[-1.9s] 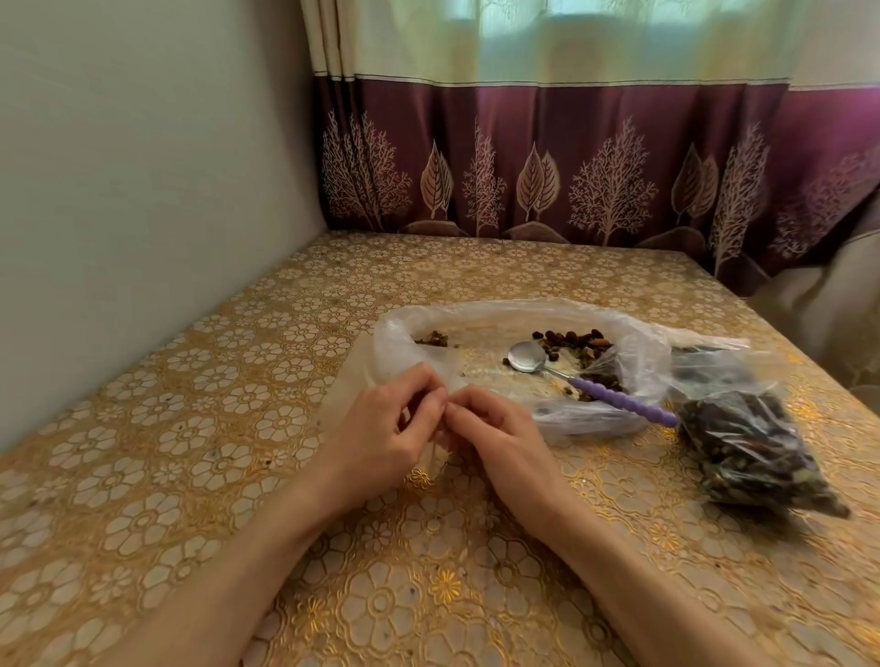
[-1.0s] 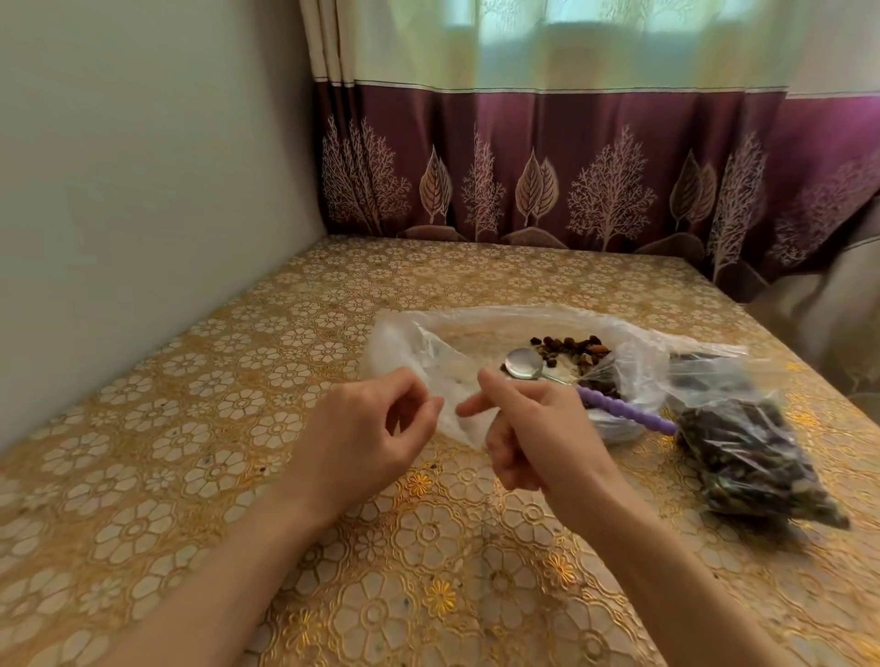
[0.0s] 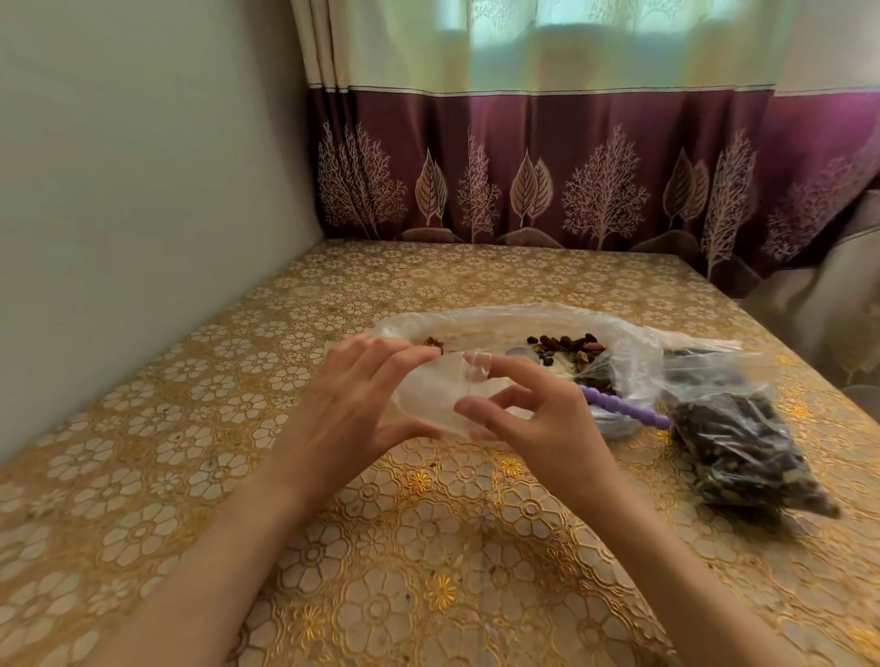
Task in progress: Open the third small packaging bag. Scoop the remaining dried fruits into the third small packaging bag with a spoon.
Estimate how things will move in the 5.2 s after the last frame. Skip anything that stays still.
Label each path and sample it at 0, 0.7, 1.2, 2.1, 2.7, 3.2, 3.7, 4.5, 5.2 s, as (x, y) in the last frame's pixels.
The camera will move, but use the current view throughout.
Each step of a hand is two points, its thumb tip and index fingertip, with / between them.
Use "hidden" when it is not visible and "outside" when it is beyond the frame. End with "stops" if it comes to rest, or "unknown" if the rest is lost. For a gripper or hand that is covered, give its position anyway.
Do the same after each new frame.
small clear zip bag: (424, 392) (421, 395) (416, 400) (408, 392) (409, 390) (380, 394) (365, 397) (386, 392) (402, 405)
metal spoon with purple handle: (594, 396) (594, 396) (581, 391) (640, 361) (622, 355) (581, 344) (464, 335) (633, 355) (614, 343)
left hand: (447, 430)/(428, 350) (477, 439)/(450, 358) (477, 433)/(440, 342) (480, 424)/(438, 324) (480, 416)/(433, 327) (447, 401)/(406, 324) (421, 370)/(380, 315) (447, 393)/(414, 326) (454, 405)/(432, 346)
right hand: (458, 404)/(458, 351) (501, 365)/(490, 359) (616, 396)/(615, 383) (686, 320)/(670, 346) (646, 342)/(624, 346) (618, 337)/(591, 345) (518, 333)/(505, 323) (658, 319)/(632, 346) (636, 330)/(614, 337)

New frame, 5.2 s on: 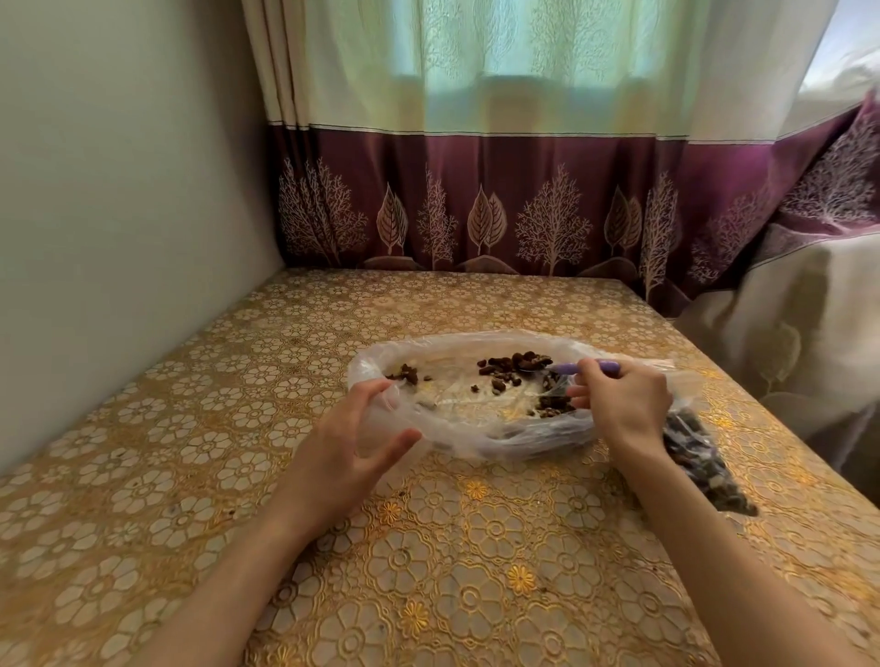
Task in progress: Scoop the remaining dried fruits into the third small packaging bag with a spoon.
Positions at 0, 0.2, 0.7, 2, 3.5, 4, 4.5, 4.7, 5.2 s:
small clear zip bag: (371, 437) (375, 433) (349, 424) (366, 428) (266, 453) (275, 427) (302, 442) (303, 441) (299, 436)
metal spoon with purple handle: (564, 369) (564, 365) (523, 347) (570, 363) (509, 375) (501, 348) (492, 349) (488, 360) (495, 369)
left hand: (420, 435)/(398, 378) (431, 459)/(398, 378) (401, 422)/(361, 360) (420, 432)/(391, 368) (317, 399)/(326, 403) (275, 346)/(304, 384) (305, 384)/(325, 400) (299, 385)/(319, 400) (310, 390)/(331, 396)
right hand: (583, 355)/(564, 362) (589, 355)/(571, 363) (565, 333)/(547, 352) (624, 332)/(597, 358) (548, 322)/(529, 341) (525, 304)/(516, 310) (501, 293)/(494, 298) (482, 306)/(477, 313) (498, 329)/(496, 335)

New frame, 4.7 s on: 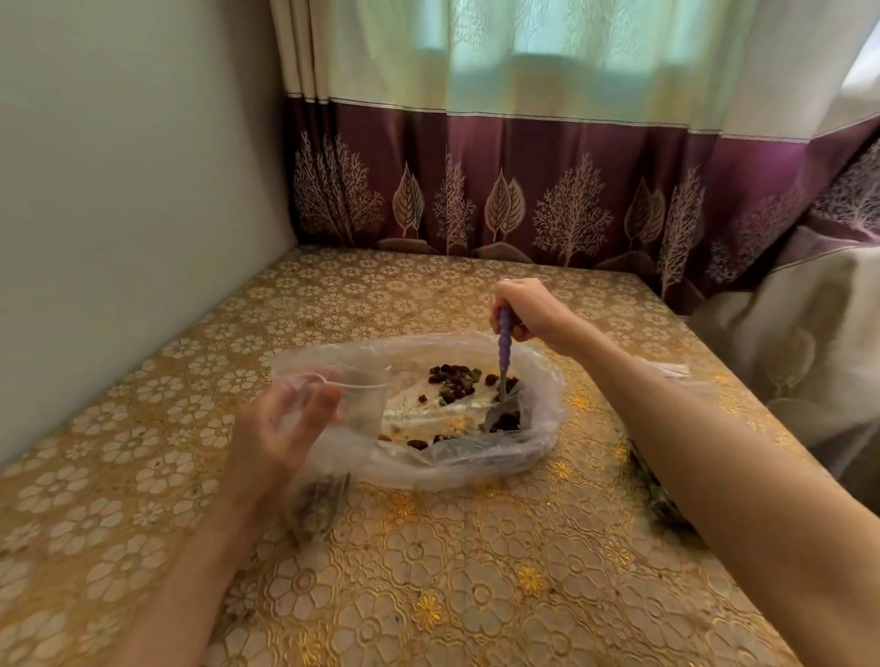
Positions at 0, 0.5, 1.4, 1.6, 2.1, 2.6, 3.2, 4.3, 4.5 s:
small clear zip bag: (327, 440) (325, 436) (320, 454) (315, 455) (315, 449) (330, 444) (332, 448) (329, 452) (327, 459)
metal spoon with purple handle: (505, 358) (510, 367) (418, 291) (377, 284) (444, 264) (498, 344) (489, 358) (484, 327) (449, 292)
left hand: (328, 389)/(341, 396) (341, 397)/(353, 392) (349, 411)/(343, 378) (341, 408)/(337, 366) (328, 410)/(332, 365) (343, 410)/(344, 369) (343, 409)/(348, 381) (352, 411)/(349, 398) (354, 413)/(355, 393)
right hand: (501, 303)/(497, 310) (515, 326)/(513, 333) (449, 234)/(445, 238) (392, 210)/(391, 223) (474, 204)/(468, 216) (489, 288)/(485, 302) (458, 306)/(461, 321) (501, 280)/(495, 298) (469, 237)/(464, 257)

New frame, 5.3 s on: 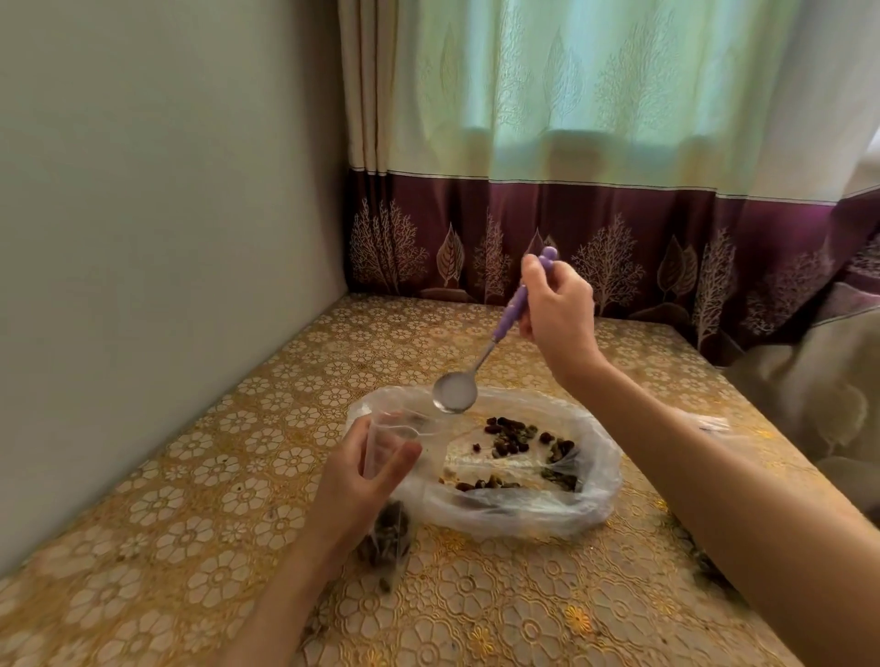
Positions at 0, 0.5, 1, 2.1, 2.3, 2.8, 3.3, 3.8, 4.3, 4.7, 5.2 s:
metal spoon with purple handle: (500, 333) (566, 409) (523, 430) (515, 378) (497, 344) (462, 342) (559, 402) (541, 441) (500, 450) (511, 413) (481, 349)
right hand: (528, 261)/(521, 288) (576, 348)/(568, 364) (541, 375)/(531, 399) (554, 339)/(540, 357) (538, 292)/(523, 319) (486, 265)/(488, 292) (569, 340)/(563, 358) (552, 384)/(547, 404) (521, 397)/(514, 418) (549, 371)/(536, 389) (521, 288)/(510, 317)

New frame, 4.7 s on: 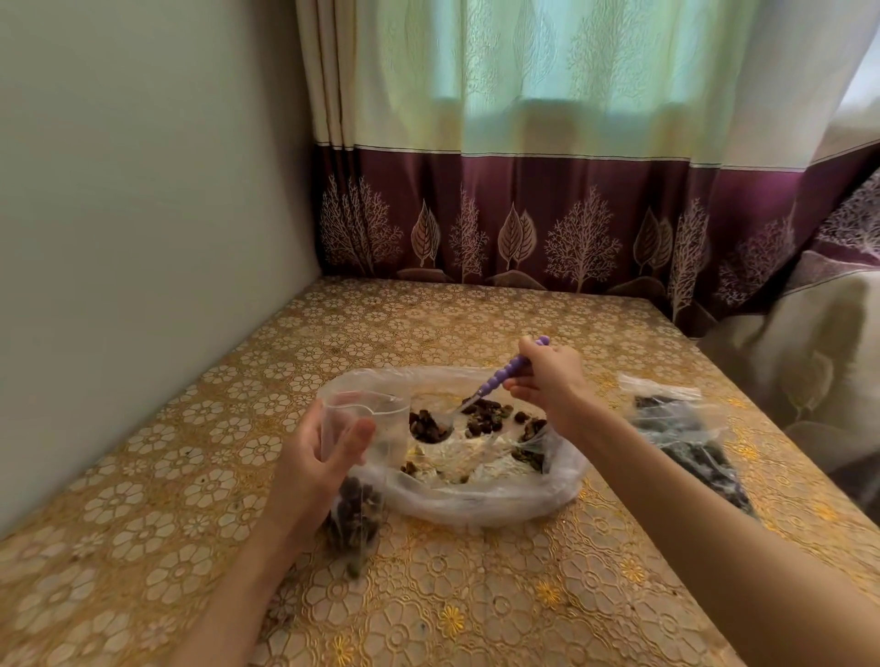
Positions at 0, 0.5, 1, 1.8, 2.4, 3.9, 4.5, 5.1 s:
small clear zip bag: (363, 476) (359, 478) (356, 479) (362, 475) (361, 475) (357, 477) (330, 463) (319, 454)
metal spoon with purple handle: (483, 391) (447, 326) (430, 319) (548, 405) (537, 405) (452, 380) (486, 393) (433, 407)
left hand: (367, 430)/(366, 399) (372, 430)/(370, 410) (367, 434)/(368, 405) (368, 426)/(368, 394) (365, 430)/(366, 395) (369, 431)/(370, 404) (329, 409)/(327, 388) (319, 397)/(307, 371)
right hand: (520, 347)/(507, 365) (487, 261)/(475, 291) (449, 243)/(454, 270) (575, 353)/(571, 379) (564, 370)/(558, 393) (497, 361)/(492, 365) (515, 363)/(510, 384) (461, 391)/(453, 404)

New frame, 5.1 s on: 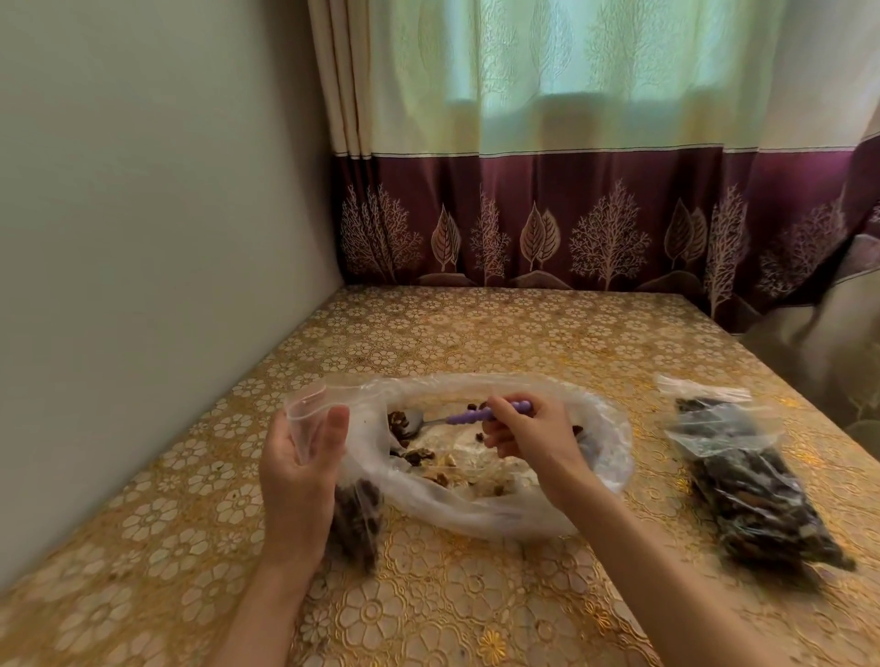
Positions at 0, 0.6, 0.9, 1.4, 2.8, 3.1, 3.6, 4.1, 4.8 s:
small clear zip bag: (348, 470) (364, 474) (370, 477) (363, 482) (340, 474) (339, 475) (344, 471) (356, 477) (361, 474)
metal spoon with purple handle: (462, 417) (469, 419) (489, 388) (448, 382) (524, 421) (513, 426) (460, 447) (474, 438) (480, 369)
left hand: (346, 412)/(333, 384) (384, 438)/(355, 386) (391, 433)/(366, 392) (383, 431)/(370, 409) (340, 411)/(326, 387) (340, 413)/(324, 388) (344, 412)/(327, 384) (369, 425)/(345, 383) (393, 426)/(351, 379)
right hand: (490, 399)/(482, 412) (500, 401)/(482, 426) (534, 368)/(518, 387) (493, 369)/(484, 371) (565, 368)/(546, 400) (551, 378)/(533, 410) (496, 406)/(478, 446) (519, 404)/(502, 429) (539, 338)/(516, 365)

